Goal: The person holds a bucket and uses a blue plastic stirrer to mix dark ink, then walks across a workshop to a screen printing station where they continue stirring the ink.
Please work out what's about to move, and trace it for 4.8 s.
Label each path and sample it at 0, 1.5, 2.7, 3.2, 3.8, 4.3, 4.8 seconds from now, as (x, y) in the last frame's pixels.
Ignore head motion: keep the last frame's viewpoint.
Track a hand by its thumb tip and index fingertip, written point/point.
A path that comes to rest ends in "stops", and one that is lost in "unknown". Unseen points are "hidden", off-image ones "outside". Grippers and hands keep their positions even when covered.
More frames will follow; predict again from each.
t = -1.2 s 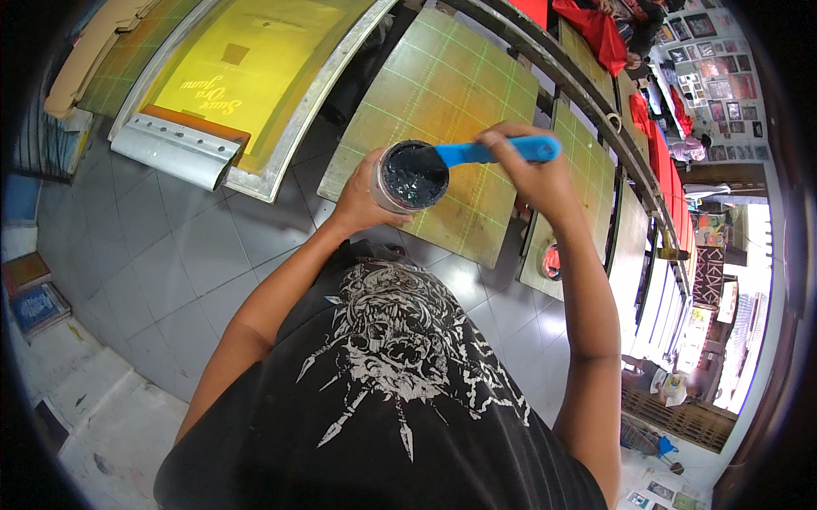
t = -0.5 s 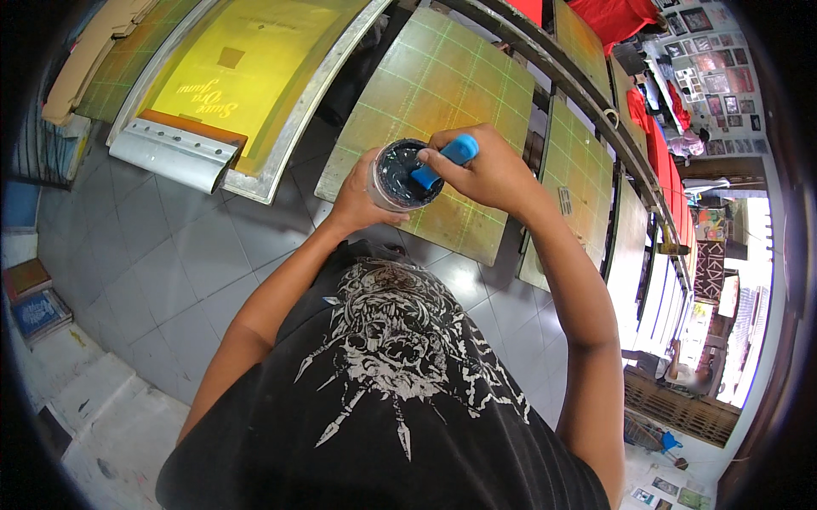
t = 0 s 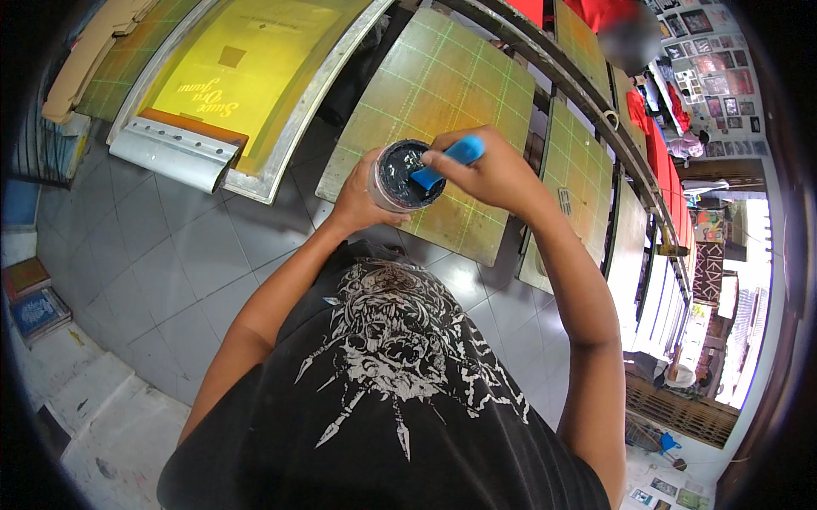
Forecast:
blue plastic stirrer: (444, 163) (486, 163) (451, 157) (441, 161) (459, 136) (447, 154) (457, 148)
right hand: (435, 156)/(438, 154) (481, 157)/(480, 153) (441, 147)/(443, 147) (432, 153)/(436, 149) (443, 138)/(451, 140) (437, 157)/(442, 150) (443, 145)/(449, 151)

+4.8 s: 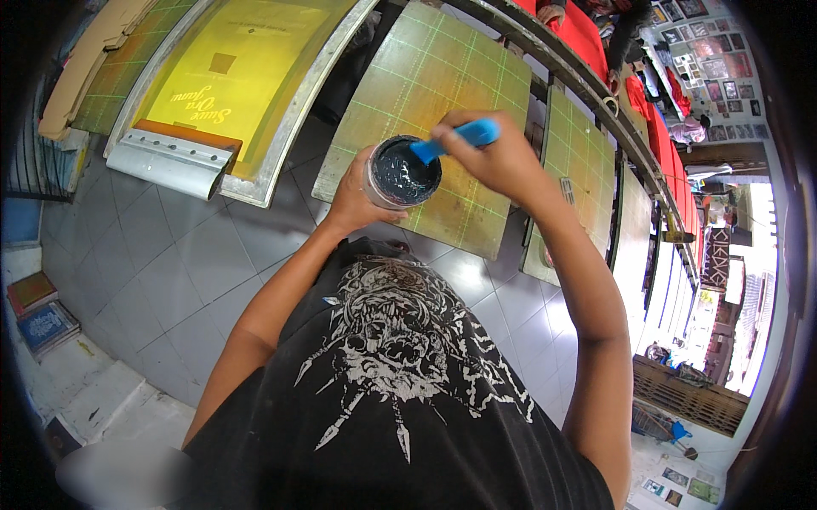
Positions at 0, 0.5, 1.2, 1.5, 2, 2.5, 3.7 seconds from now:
blue plastic stirrer: (449, 142) (437, 153) (438, 156) (432, 170) (434, 163) (433, 157) (481, 132)
right hand: (435, 139)/(442, 144) (425, 151)/(434, 149) (426, 157)/(431, 155) (422, 178)/(426, 170) (424, 168)/(432, 161) (430, 141)/(438, 142) (482, 110)/(484, 124)

